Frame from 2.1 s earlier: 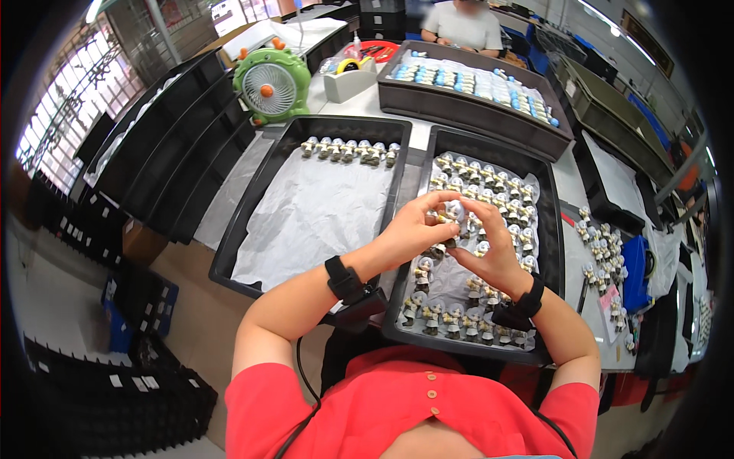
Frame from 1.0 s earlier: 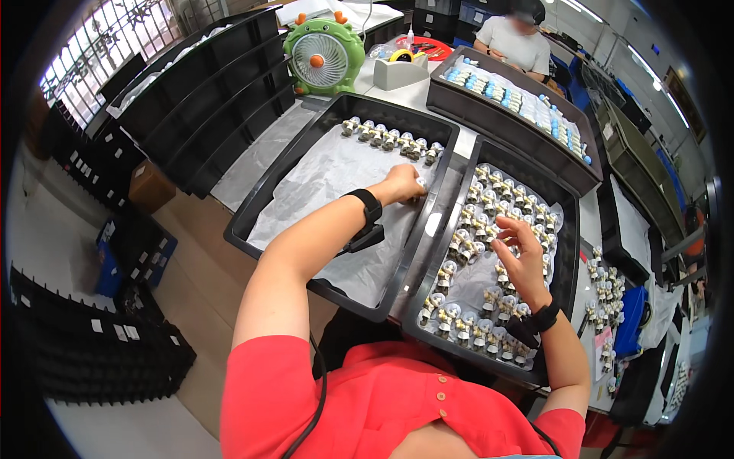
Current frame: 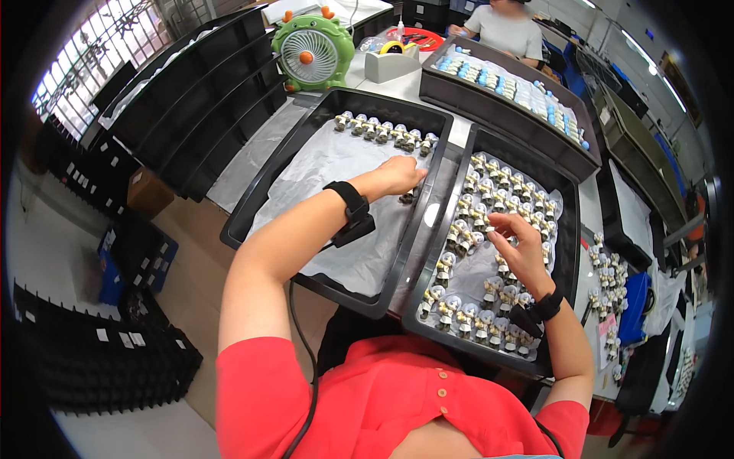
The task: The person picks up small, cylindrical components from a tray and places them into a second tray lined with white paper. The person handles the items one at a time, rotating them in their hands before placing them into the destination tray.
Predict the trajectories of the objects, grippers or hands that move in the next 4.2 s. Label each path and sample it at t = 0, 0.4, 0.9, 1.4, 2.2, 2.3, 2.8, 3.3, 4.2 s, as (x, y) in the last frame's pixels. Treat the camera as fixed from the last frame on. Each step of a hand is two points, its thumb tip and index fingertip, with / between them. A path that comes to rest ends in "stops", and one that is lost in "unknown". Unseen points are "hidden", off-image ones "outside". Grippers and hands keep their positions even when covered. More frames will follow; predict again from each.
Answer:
white-haired miniature figurine: (468, 242) (468, 242) (470, 242) (505, 222) (498, 223) stops
left hand: (429, 178)/(410, 172) (417, 221)/(402, 207) (485, 305)/(496, 275) (488, 214)/(491, 193) (496, 215)/(502, 199) (495, 214)/(502, 199) (487, 209)/(499, 205) (493, 214)/(508, 209) (495, 206)/(513, 206)
right hand: (493, 235)/(492, 219) (487, 240)/(486, 225) (464, 263)/(467, 239) (487, 245)/(526, 193) (484, 250)/(530, 194) (485, 250)/(529, 194) (488, 251)/(528, 195) (478, 256)/(524, 199) (480, 255)/(530, 193)

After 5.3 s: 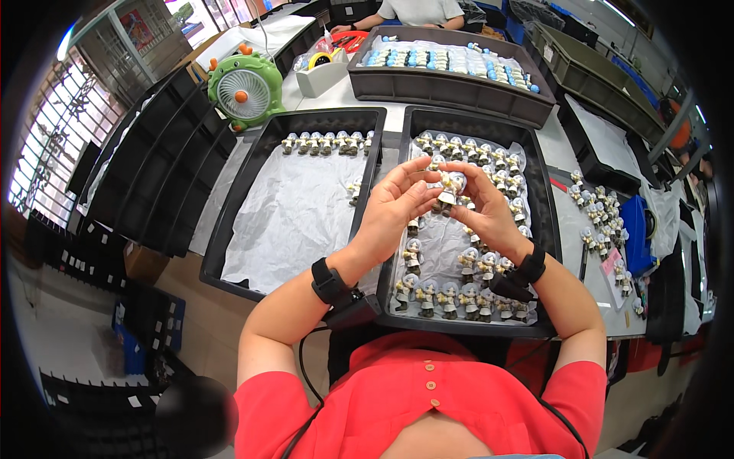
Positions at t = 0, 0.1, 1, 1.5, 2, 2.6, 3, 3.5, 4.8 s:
white-haired miniature figurine: (450, 192) (449, 192) (439, 207) (335, 186) (341, 190) stops
white-haired miniature figurine: (468, 264) (468, 264) (468, 264) (468, 264) (468, 264) (468, 264) (468, 264) (452, 229) (434, 205)
left hand: (425, 182)/(428, 161) (427, 185)/(430, 162) (435, 210)/(426, 197) (338, 184)/(334, 183) (340, 184)/(337, 178) (347, 186)/(340, 175) (333, 158)/(335, 146) (430, 201)/(433, 173) (426, 192)/(431, 186)
right hand: (449, 211)/(447, 168) (450, 212)/(447, 168) (440, 229)/(435, 180) (446, 215)/(436, 183) (445, 225)/(434, 205) (442, 232)/(432, 214) (468, 252)/(465, 233) (454, 255)/(447, 222) (437, 233)/(446, 159)

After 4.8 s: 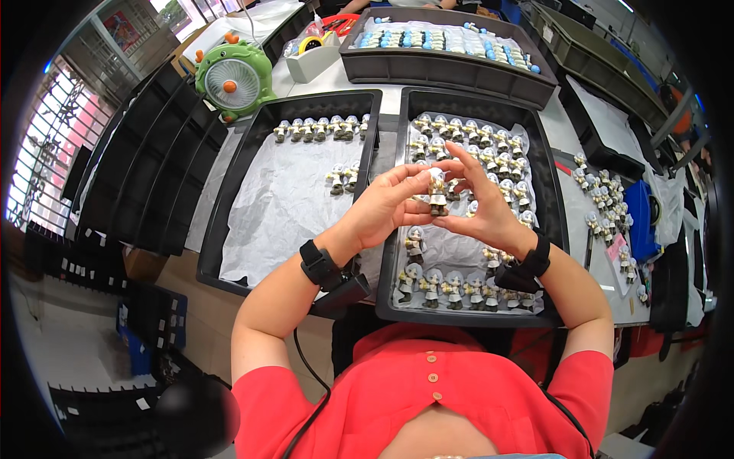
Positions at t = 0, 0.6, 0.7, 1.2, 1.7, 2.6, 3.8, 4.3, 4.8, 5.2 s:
white-haired miniature figurine: (437, 192) (435, 189) (436, 187) (436, 186) (440, 186) (433, 197) (362, 133) (317, 172) stops
left hand: (427, 178)/(433, 171) (432, 190)/(431, 162) (431, 189)/(431, 162) (428, 186)/(428, 162) (435, 191)/(434, 159) (413, 198)/(433, 149) (360, 126)/(362, 114) (324, 171)/(315, 159) (321, 170)/(317, 155) (367, 157)/(368, 137)
right hand: (440, 222)/(448, 143) (440, 223)/(458, 140) (439, 223)/(458, 138) (439, 222)/(450, 147) (443, 211)/(448, 166) (433, 224)/(440, 174) (442, 203)/(445, 173) (452, 187)/(451, 175) (472, 196)/(470, 185) (471, 225)/(470, 204)

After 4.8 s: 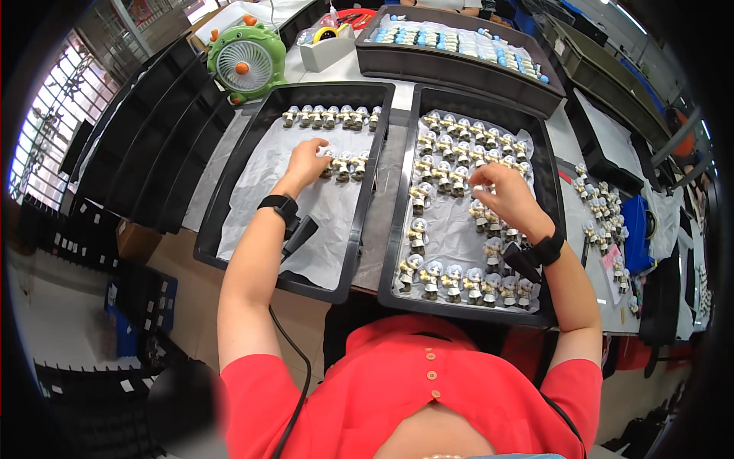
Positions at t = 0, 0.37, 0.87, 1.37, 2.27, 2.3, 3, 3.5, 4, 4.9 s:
white-haired miniature figurine: (478, 215) (475, 206) (465, 188) (453, 187) (454, 184) (455, 182) (453, 176) (455, 175) (454, 176) (450, 171)
left hand: (328, 157)/(325, 142) (380, 145)/(382, 127) (460, 185)/(465, 158) (457, 180)/(456, 163) (450, 172)/(444, 161) (448, 171)/(444, 160) (457, 185)/(458, 154) (453, 180)/(460, 150) (446, 167)/(463, 154) (441, 165)/(452, 144)
right hand: (477, 195)/(475, 184) (472, 224)/(473, 202) (460, 198)/(465, 167) (453, 217)/(453, 165) (450, 215)/(465, 142) (451, 213)/(467, 140) (451, 206)/(465, 157) (452, 205)/(463, 155) (452, 209)/(464, 153) (457, 196)/(464, 151)

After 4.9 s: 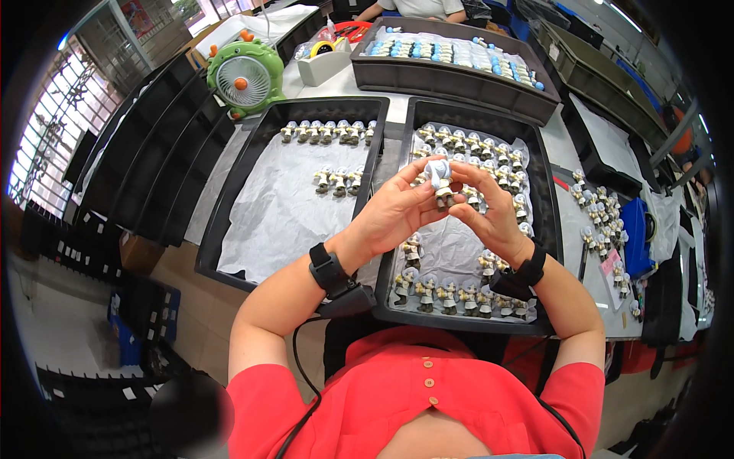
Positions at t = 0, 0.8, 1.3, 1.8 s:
white-haired miniature figurine: (440, 185) (308, 173) (306, 178) (307, 186)
left hand: (433, 179)/(445, 157) (312, 169)/(303, 163) (309, 169)/(302, 161) (431, 174)/(436, 155)
right hand: (450, 209)/(457, 164) (462, 188)/(462, 161) (477, 182)/(474, 172) (475, 208)/(471, 174)

